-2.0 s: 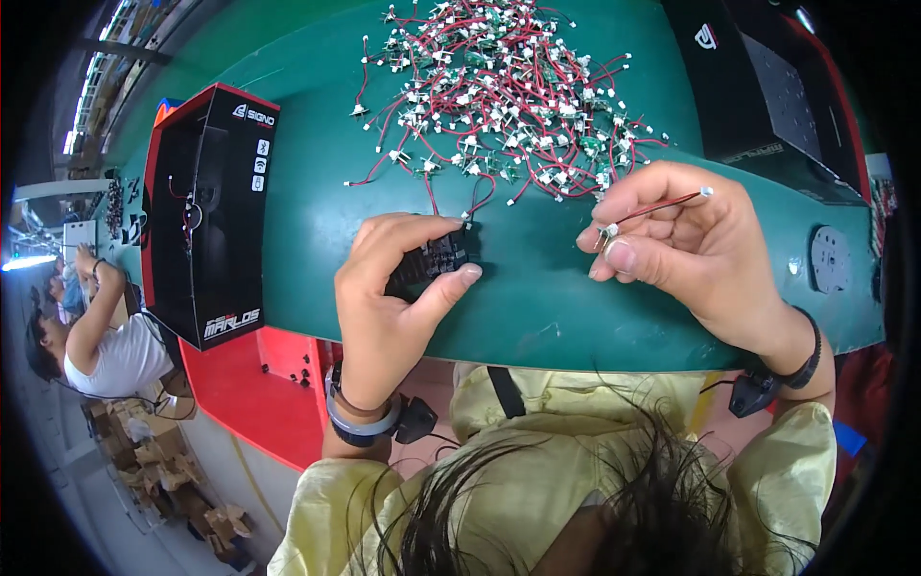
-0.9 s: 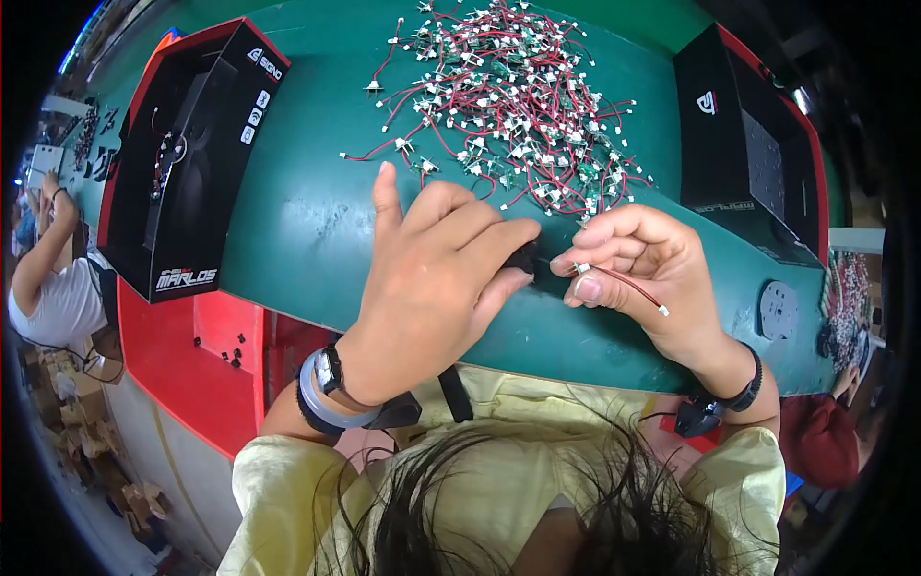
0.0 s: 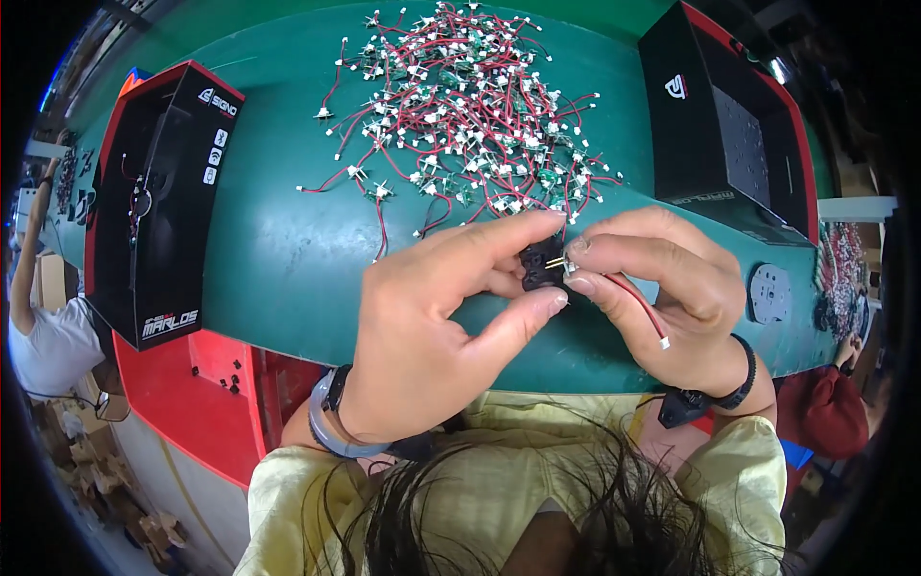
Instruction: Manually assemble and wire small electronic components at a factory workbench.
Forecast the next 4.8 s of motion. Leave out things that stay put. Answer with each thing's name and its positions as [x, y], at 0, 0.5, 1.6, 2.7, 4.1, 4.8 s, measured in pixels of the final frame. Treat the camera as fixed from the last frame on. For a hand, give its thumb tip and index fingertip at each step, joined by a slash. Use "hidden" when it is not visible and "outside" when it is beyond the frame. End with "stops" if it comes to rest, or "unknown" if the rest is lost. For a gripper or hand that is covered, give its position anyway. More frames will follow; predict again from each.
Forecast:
small circuit board with red wire: [571, 266] [566, 280] [538, 286] [537, 277] hidden hidden
small black plastic housing: [543, 262] [541, 267] [535, 269] [528, 278] hidden hidden
stack of black plastic housings: hidden hidden hidden hidden [413, 293] [380, 295]
left hand: [537, 303]/[534, 221] [529, 300]/[543, 218] [519, 301]/[521, 251] [537, 310]/[516, 246] [404, 327]/[366, 284] [356, 327]/[340, 274]
right hand: [572, 279]/[580, 253] [590, 303]/[590, 275] [572, 292]/[562, 256] [565, 290]/[583, 195] [604, 214]/[595, 194] [524, 201]/[502, 179]

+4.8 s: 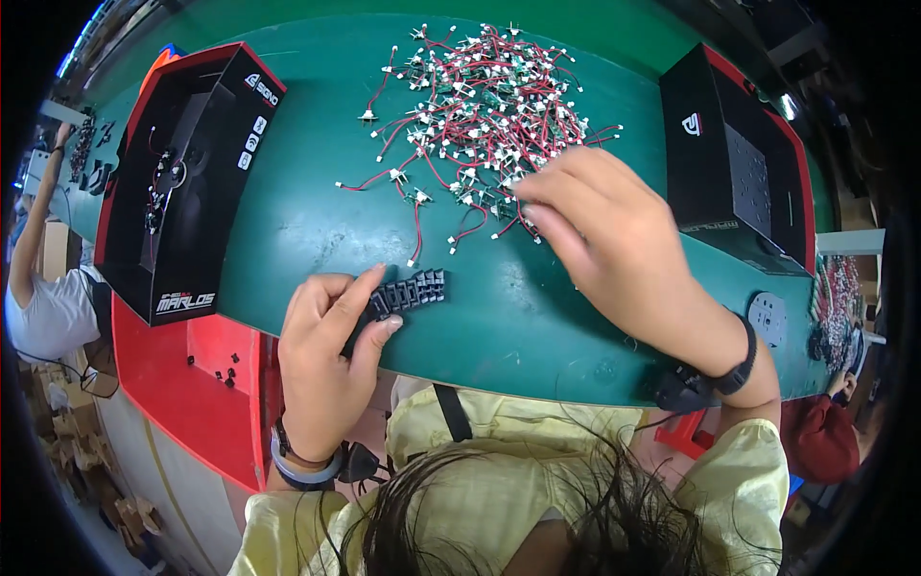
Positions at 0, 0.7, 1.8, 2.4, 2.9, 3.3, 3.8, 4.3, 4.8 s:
small circuit board with red wire: hidden hidden hidden [600, 257] [590, 261] [593, 257] [579, 256] [577, 269] [577, 281]
small black plastic housing: [374, 307] [372, 287] [561, 270] [578, 264] [573, 263] [575, 263] [566, 255] [575, 253] [577, 268]
left hand: [381, 324]/[374, 270] [383, 302]/[346, 278] [553, 295]/[545, 239] [579, 298]/[566, 235] [574, 295]/[560, 237] [574, 297]/[561, 239] [566, 287]/[554, 233] [553, 287]/[555, 231] [564, 299]/[570, 245]
right hand: [553, 217]/[538, 195] [585, 177]/[562, 153] [669, 236]/[652, 218] [613, 271]/[691, 160] [608, 267]/[698, 151] [612, 261]/[706, 142] [589, 264]/[651, 156] [613, 275]/[605, 206] [599, 287]/[593, 252]

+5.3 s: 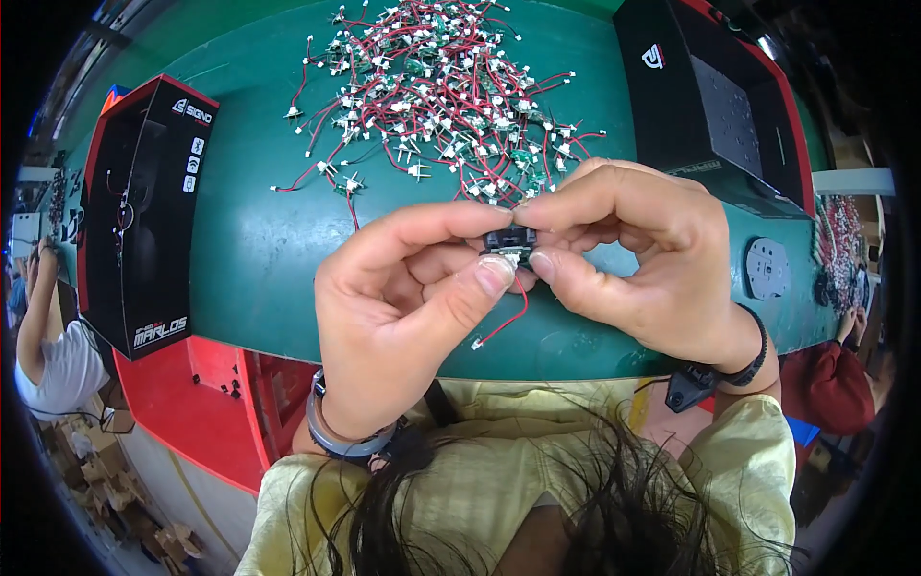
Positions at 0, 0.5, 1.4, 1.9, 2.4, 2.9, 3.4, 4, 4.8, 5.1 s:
small black plastic housing: [509, 240] [523, 235] [508, 262] hidden hidden hidden hidden hidden hidden hidden
small circuit board with red wire: hidden hidden hidden hidden hidden hidden hidden [417, 135] [520, 212] [525, 208]
small black plastic housing: hidden hidden hidden hidden hidden hidden [303, 279] [324, 283] [394, 271] [430, 250]
stack of black plastic housings: [319, 291] [319, 291] [319, 291] [319, 291] [346, 289] [320, 281] [320, 272] [337, 272] [316, 258] [316, 258]
left hand: [500, 265]/[490, 213] [510, 265]/[504, 209] [523, 294]/[498, 223] [85, 286]/[58, 267] [347, 311]/[317, 271] [339, 308]/[304, 267] [313, 300]/[288, 276] [336, 298]/[308, 271] [420, 267]/[371, 213] [474, 247]/[463, 210]
right hand: [550, 256]/[529, 216] [540, 254]/[545, 220] [551, 251]/[541, 121] [565, 233]/[552, 193] [538, 181]/[525, 160] [432, 178]/[429, 162] [359, 181]/[330, 160] [467, 145]/[422, 119] [537, 230]/[503, 166] [540, 233]/[519, 171]

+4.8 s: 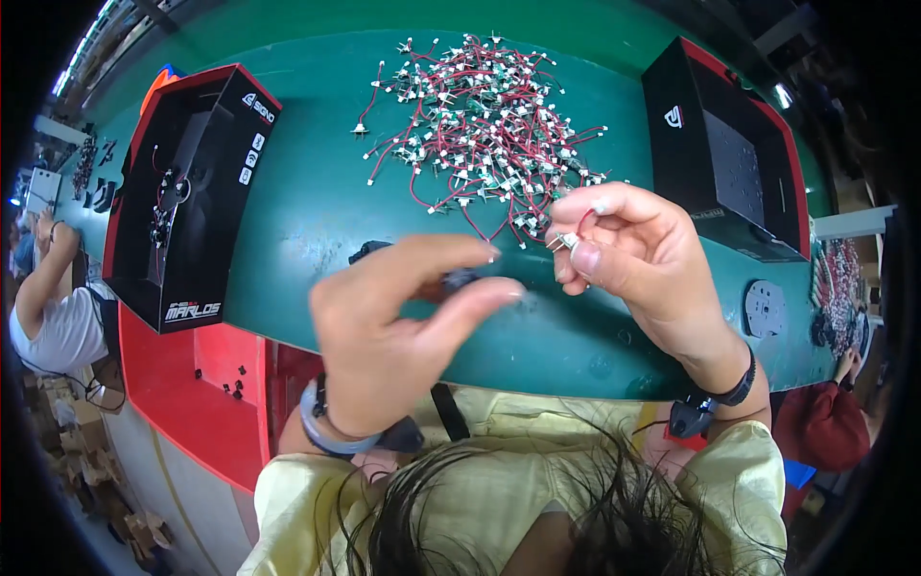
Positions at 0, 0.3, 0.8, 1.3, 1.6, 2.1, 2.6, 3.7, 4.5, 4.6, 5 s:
small circuit board with red wire: [567, 240] [571, 237] [550, 250] [556, 264] [549, 257] [545, 250] [530, 261] stops
small black plastic housing: [458, 279] [489, 266] [530, 248] [535, 252] [535, 252] [531, 255] [523, 258] [532, 250] stops
left hand: [478, 280]/[446, 227] [529, 265]/[521, 235] [538, 273]/[522, 219] [535, 284]/[512, 224] [534, 286]/[516, 229] [534, 287]/[510, 232] [524, 281]/[509, 231] [529, 284]/[521, 230] [527, 284]/[521, 238] stops
right hand: [580, 256]/[556, 203] [581, 259]/[569, 208] [571, 261]/[561, 240] [572, 287]/[569, 262] [561, 282]/[560, 251] [561, 266]/[555, 237] [551, 271]/[535, 246] [549, 266]/[545, 241] [547, 270]/[546, 246] stops

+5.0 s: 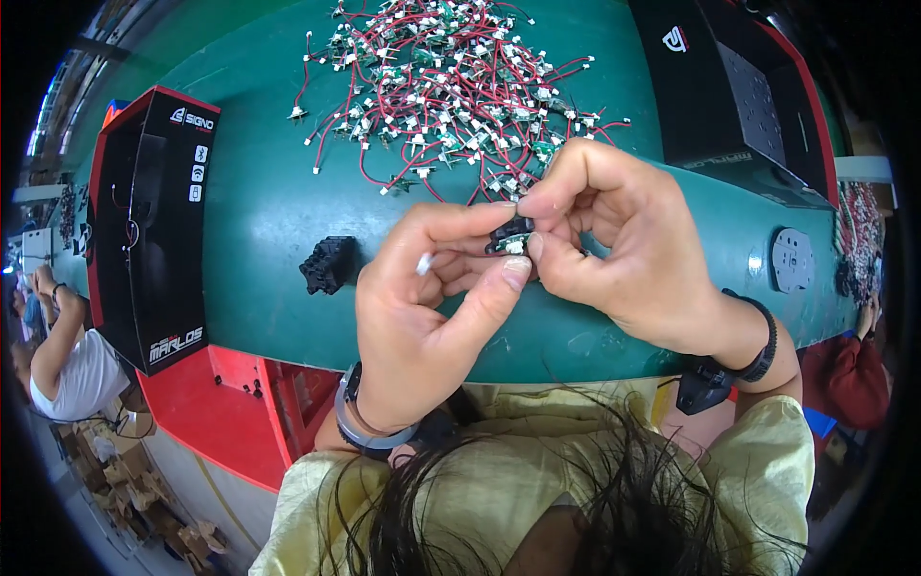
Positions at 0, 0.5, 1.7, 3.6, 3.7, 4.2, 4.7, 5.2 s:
small circuit board with red wire: [512, 245] [491, 241] hidden hidden hidden hidden hidden hidden
small black plastic housing: [511, 232] [487, 235] hidden hidden hidden hidden hidden hidden
small circuit board with red wire: hidden hidden hidden [623, 148] [599, 162] [554, 191] [550, 205] [535, 236]
small black plastic housing: hidden hidden hidden hidden [346, 262] [335, 270] [353, 256] [501, 222]
stack of black plastic housings: [330, 265] [330, 265] [330, 265] [361, 241] [366, 242] [353, 239] [349, 214] [349, 214]
left hand: [508, 267]/[493, 214] [510, 266]/[479, 199] [115, 317]/[93, 315] [353, 282]/[314, 242] [356, 282]/[324, 253] [348, 283]/[320, 279] [358, 269]/[345, 252] [506, 247]/[491, 194]
right hand: [535, 247]/[529, 218] [527, 262]/[517, 212] [584, 219]/[566, 208] [638, 146]/[618, 92] [603, 168]/[582, 120] [578, 178]/[545, 161] [569, 216]/[569, 185] [561, 248]/[554, 216]

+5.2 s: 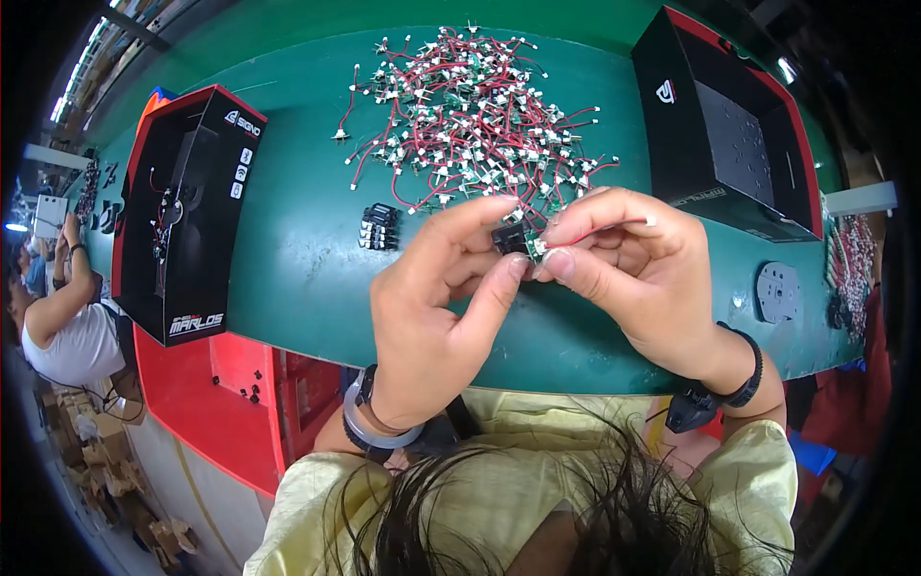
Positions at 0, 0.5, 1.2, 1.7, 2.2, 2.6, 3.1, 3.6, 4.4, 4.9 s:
small circuit board with red wire: [537, 249] [535, 228] [524, 237] [522, 243] [519, 259] [523, 262] [532, 275] [529, 267] [512, 258] hidden
small black plastic housing: [511, 239] [510, 232] [507, 243] [510, 241] [517, 248] [522, 252] [529, 267] [529, 257] [510, 265] hidden
left hand: [514, 260]/[505, 216] [515, 265]/[499, 209] [514, 264]/[487, 231] [512, 265]/[488, 228] [519, 276]/[514, 228] [518, 279]/[512, 236] [522, 288]/[525, 252] [518, 276]/[515, 239] [520, 285]/[501, 242] [161, 269]/[127, 245]
right hand: [556, 259]/[552, 234] [557, 233]/[549, 214] [547, 242]/[538, 235] [541, 255]/[535, 242] [546, 254]/[532, 214] [546, 255]/[540, 236] [542, 274]/[538, 245] [543, 273]/[539, 243] [533, 255]/[523, 188] [561, 252]/[552, 190]

